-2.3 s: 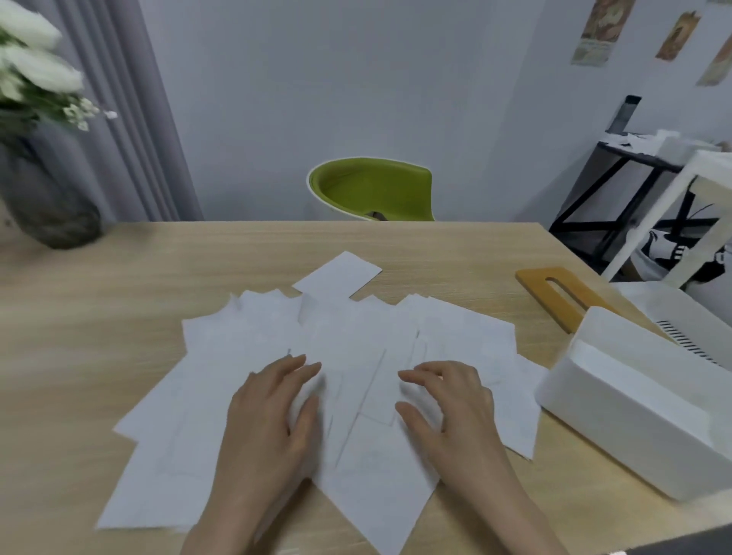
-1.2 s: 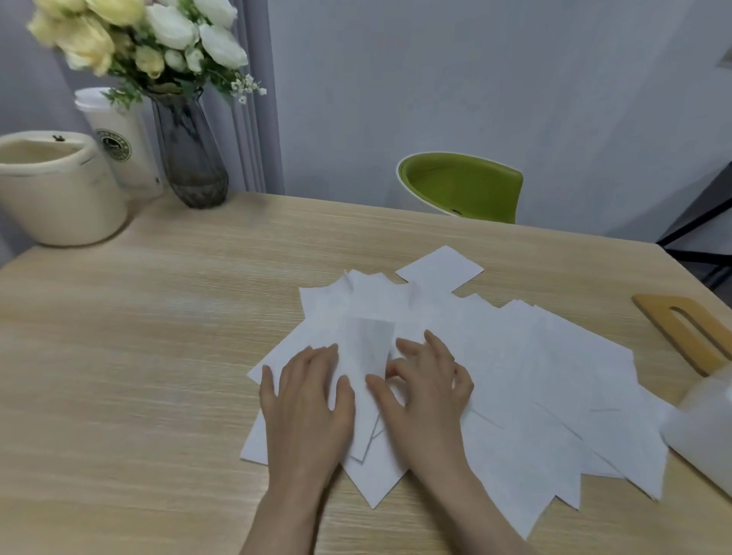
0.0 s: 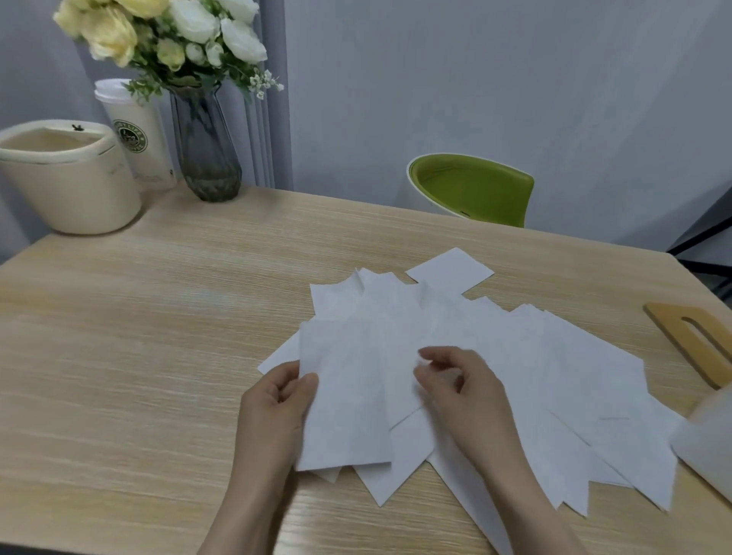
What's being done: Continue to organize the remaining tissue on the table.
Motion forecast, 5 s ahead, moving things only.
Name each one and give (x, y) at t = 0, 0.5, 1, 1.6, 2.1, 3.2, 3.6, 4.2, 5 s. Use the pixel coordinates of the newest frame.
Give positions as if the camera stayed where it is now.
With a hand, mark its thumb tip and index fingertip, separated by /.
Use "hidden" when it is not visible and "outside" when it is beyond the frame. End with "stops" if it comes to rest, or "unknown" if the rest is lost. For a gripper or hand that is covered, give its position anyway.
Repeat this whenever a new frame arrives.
white tissue stack: (342, 392) (336, 391) (344, 388) (343, 393) (347, 387) (347, 388) (347, 389) (366, 383) (419, 402)
white folded tissue: (398, 372) (394, 370) (433, 356) (357, 376) hidden hidden hidden hidden hidden
white folded tissue: hidden hidden hidden hidden hidden (415, 386) (417, 391) (479, 388) (524, 382)
left hand: (315, 378)/(325, 369) (307, 379)/(318, 366) (307, 378)/(324, 367) (307, 381)/(326, 363) (312, 370)/(329, 359) (315, 381)/(323, 358) (313, 381)/(323, 358) (332, 373)/(344, 352) (385, 387)/(398, 366)
right hand: (420, 367)/(416, 353) (410, 367)/(412, 363) (471, 370)/(461, 370) (399, 392)/(388, 385) (385, 397)/(371, 394) (434, 361)/(430, 340) (441, 365)/(444, 372) (535, 383)/(536, 396) (567, 386)/(558, 381)

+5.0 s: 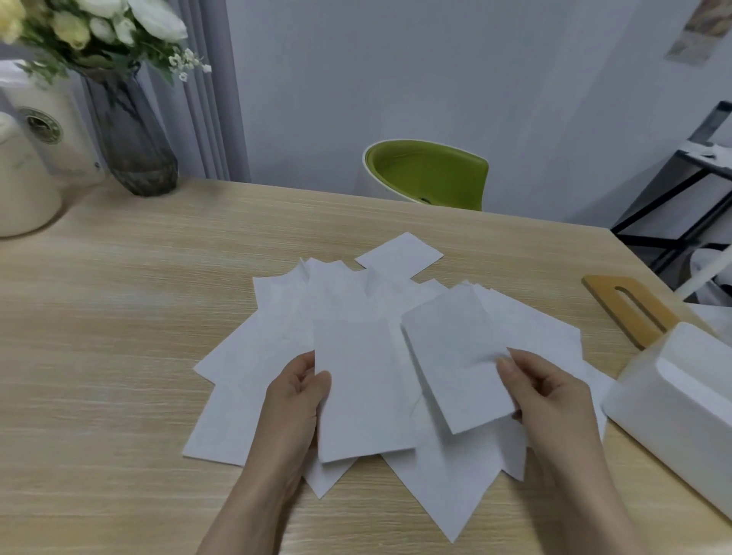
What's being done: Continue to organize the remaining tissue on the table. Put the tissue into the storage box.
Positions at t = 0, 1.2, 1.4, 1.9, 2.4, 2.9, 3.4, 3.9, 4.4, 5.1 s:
white tissue stack: (363, 388) (365, 385) (366, 386) (384, 395) (393, 374) (424, 345) (544, 358) (697, 383) outside (711, 416)
left hand: (328, 376)/(340, 354) (323, 366)/(343, 354) (329, 371)/(343, 356) (345, 361)/(365, 344) (365, 344)/(374, 322) (415, 343)/(411, 317) (517, 349)/(522, 312) (660, 362)/(667, 325) outside/(731, 359) outside/(697, 386)
right hand: (500, 360)/(490, 355) (386, 390)/(368, 375) (384, 393)/(364, 377) (383, 369)/(402, 329) (416, 388)/(457, 318) (457, 403)/(465, 354) (595, 385)/(598, 360) outside outside outside

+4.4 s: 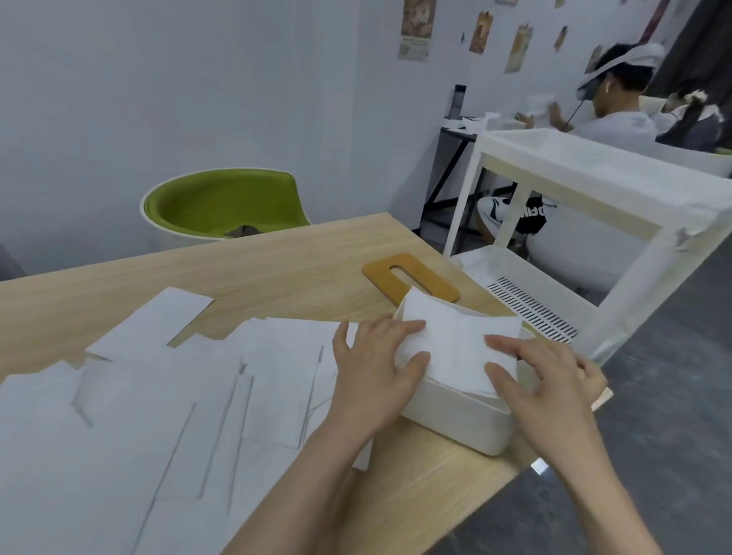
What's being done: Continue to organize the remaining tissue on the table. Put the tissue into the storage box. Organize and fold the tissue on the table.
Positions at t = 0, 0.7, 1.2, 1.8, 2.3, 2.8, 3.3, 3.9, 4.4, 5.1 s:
white tissue stack: (460, 346) (456, 360) (446, 359) (446, 359) hidden hidden hidden hidden hidden hidden
white tissue stack: hidden hidden hidden hidden (141, 470) (141, 470) (121, 479) (175, 448) (121, 497) outside
left hand: (426, 349)/(429, 318) (430, 347)/(428, 346) (427, 350)/(429, 341) (311, 408)/(323, 371) (28, 529)/(59, 478) (32, 532)/(57, 480) (26, 536)/(55, 482) outside/(32, 474) (11, 544)/(29, 513) outside
right hand: (485, 364)/(482, 342) (496, 369)/(478, 362) (499, 371)/(477, 363) (409, 380)/(392, 363) (165, 477)/(183, 436) (108, 487)/(139, 446) (95, 502)/(93, 489) (196, 448)/(175, 446) (148, 494)/(123, 502) (52, 538)/(46, 514)

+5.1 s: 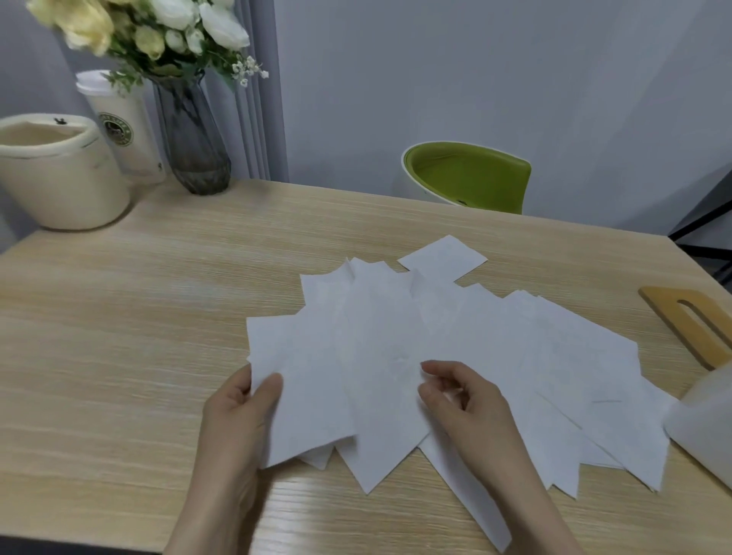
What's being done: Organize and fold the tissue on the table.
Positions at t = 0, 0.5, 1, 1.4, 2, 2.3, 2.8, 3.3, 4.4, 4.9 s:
white tissue stack: (301, 386) (309, 388) (350, 372) (369, 378) (371, 379) (368, 379) (366, 379) (378, 378) (421, 390) (420, 391)
white folded tissue: (387, 372) (383, 374) (435, 358) (459, 339) (370, 370) hidden hidden hidden hidden hidden
white folded tissue: hidden hidden hidden hidden hidden (467, 342) (467, 342) (492, 346) (504, 387) (504, 387)
left hand: (281, 377)/(291, 362) (285, 383)/(295, 366) (322, 358)/(342, 353) (335, 358)/(357, 354) (315, 339)/(352, 339) (337, 361)/(355, 349) (344, 365)/(357, 348) (359, 362)/(370, 343) (407, 373)/(420, 355) (405, 374)/(417, 354)
right hand: (423, 383)/(418, 365) (385, 388)/(390, 388) (466, 363)/(461, 367) (494, 350)/(490, 351) (403, 372)/(393, 375) (401, 376)/(392, 379) (475, 368)/(485, 349) (472, 382)/(484, 356) (502, 397)/(533, 377) (522, 397)/(524, 384)

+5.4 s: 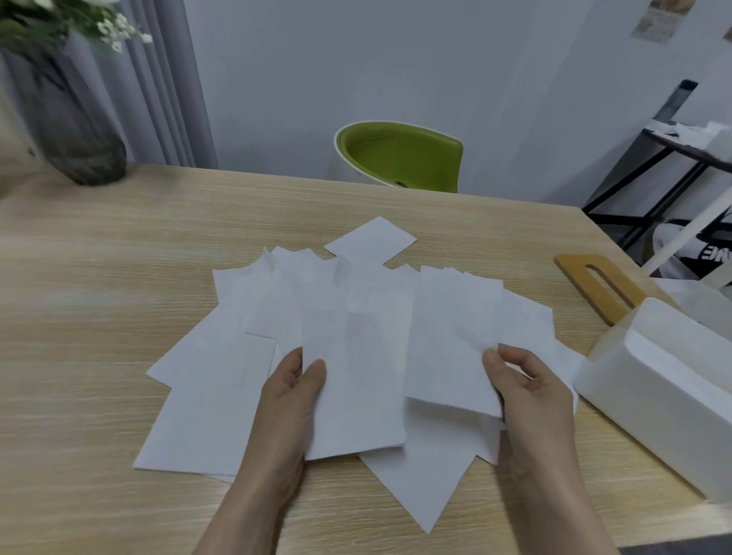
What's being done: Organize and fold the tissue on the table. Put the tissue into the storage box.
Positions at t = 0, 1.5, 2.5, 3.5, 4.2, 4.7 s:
white tissue stack: (353, 383) (349, 374) (393, 349) outside (728, 396) outside
left hand: (324, 364)/(341, 349) (319, 355)/(334, 337) (385, 347)/(368, 311) (704, 339)/(715, 313) (684, 353)/(653, 370) (721, 366)/(679, 365)
right hand: (484, 351)/(483, 352) (392, 376)/(399, 350) (430, 395)/(429, 358) outside outside outside

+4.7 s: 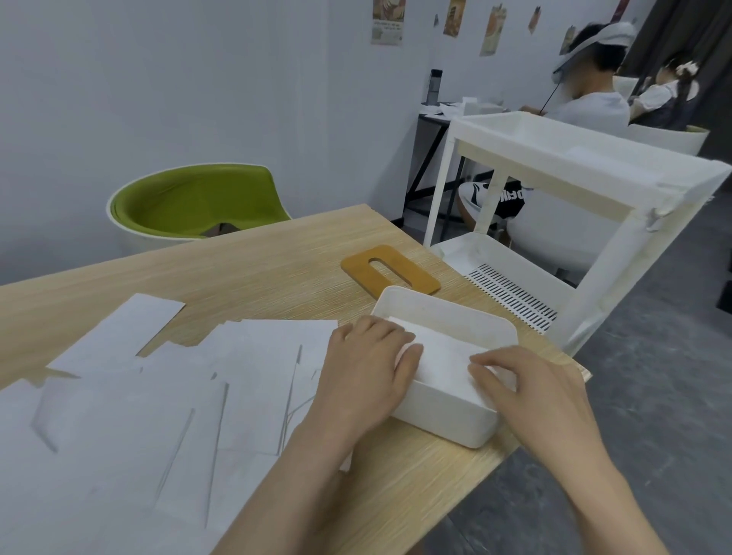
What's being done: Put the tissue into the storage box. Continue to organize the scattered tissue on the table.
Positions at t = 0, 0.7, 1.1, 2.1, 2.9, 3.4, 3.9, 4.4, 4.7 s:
left hand: (416, 342)/(417, 341) (393, 342)/(400, 326) (235, 408)/(251, 384) outside/(32, 540) outside/(22, 540) outside/(37, 545) outside outside outside
right hand: (474, 359)/(465, 360) (478, 354)/(476, 342) (360, 422)/(356, 405) (129, 548)/(139, 512) (163, 516)/(165, 532) (141, 508)/(147, 516) (76, 538)/(87, 546) (65, 527)/(63, 522) (58, 500)/(65, 457)

